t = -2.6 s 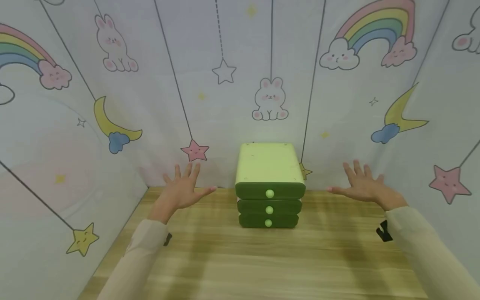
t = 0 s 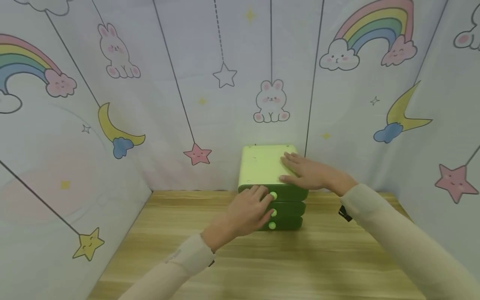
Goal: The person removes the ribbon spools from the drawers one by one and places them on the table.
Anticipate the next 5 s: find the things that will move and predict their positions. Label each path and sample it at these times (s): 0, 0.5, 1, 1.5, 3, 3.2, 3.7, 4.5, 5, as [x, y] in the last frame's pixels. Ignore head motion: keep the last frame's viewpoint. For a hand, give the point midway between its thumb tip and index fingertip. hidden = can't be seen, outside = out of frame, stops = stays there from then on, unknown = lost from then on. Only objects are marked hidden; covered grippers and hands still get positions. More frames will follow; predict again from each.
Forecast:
green drawer with round knob: [273, 193] [273, 193] [273, 193] [273, 193] [274, 200] [273, 203] [275, 207] [275, 214] [275, 216]
left hand: [268, 204] [275, 203] [271, 196] [271, 194] [270, 205] [271, 208] [272, 214] [273, 228] [273, 232]

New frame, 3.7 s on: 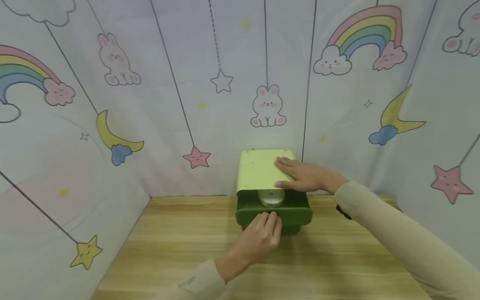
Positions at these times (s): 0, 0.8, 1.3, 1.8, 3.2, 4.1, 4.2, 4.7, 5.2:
green drawer with round knob: [274, 209] [274, 217] [274, 218] stops
cream ribbon spool: [271, 196] [271, 196] [271, 196] [271, 196] [271, 196] [271, 196] [271, 196] [271, 196] [273, 206]
left hand: [271, 216] [272, 230] [273, 234] [272, 237] [276, 224] [273, 210] stops

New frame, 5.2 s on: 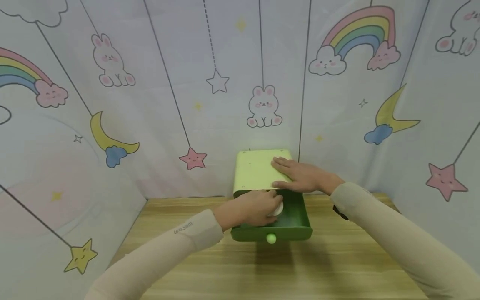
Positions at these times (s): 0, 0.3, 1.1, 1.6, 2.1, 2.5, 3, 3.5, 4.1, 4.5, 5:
cream ribbon spool: [271, 206] [271, 206] [272, 206] [272, 208] [274, 210] [276, 214] [277, 211] [277, 200] [260, 190] [239, 182] [222, 177]
left hand: [274, 209] [275, 209] [274, 208] [274, 209] [275, 212] [277, 215] [279, 211] [280, 200] [263, 189] [243, 182] [224, 175]

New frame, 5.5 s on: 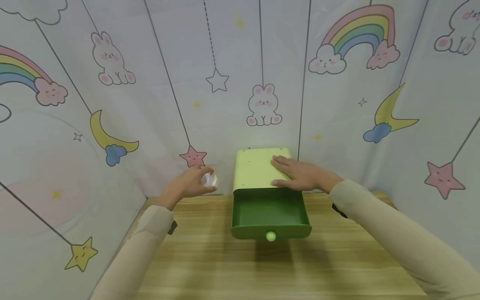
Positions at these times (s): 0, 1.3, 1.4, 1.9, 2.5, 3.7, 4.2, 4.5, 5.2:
cream ribbon spool: [209, 180] [208, 209] [209, 211] stops
left hand: [211, 180] [210, 207] [211, 208] [213, 208] [212, 208] [225, 192] [240, 198] [253, 213] [273, 243]

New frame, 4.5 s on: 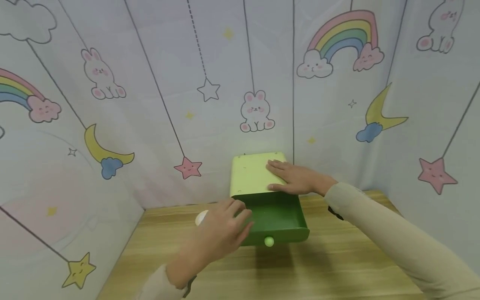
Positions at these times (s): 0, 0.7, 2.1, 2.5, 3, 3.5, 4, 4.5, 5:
green drawer with round knob: [269, 224] [269, 224] [268, 220] [267, 218] [267, 214] [267, 211] [266, 204] [264, 201] [264, 199]
left hand: [248, 219] [269, 247] [268, 235] [266, 230] [266, 223] [265, 219] [264, 211] [263, 206] [261, 202]

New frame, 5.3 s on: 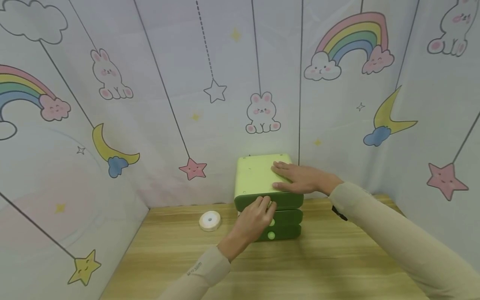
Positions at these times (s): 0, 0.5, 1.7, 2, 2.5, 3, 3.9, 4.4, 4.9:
green drawer with round knob: [270, 217] [270, 217] [270, 217] [270, 218] [270, 219] [270, 220] [272, 227] [273, 232] [274, 236]
left hand: [266, 204] [266, 205] [267, 222] [268, 222] [267, 221] [268, 222] [271, 233] [272, 243] [275, 252]

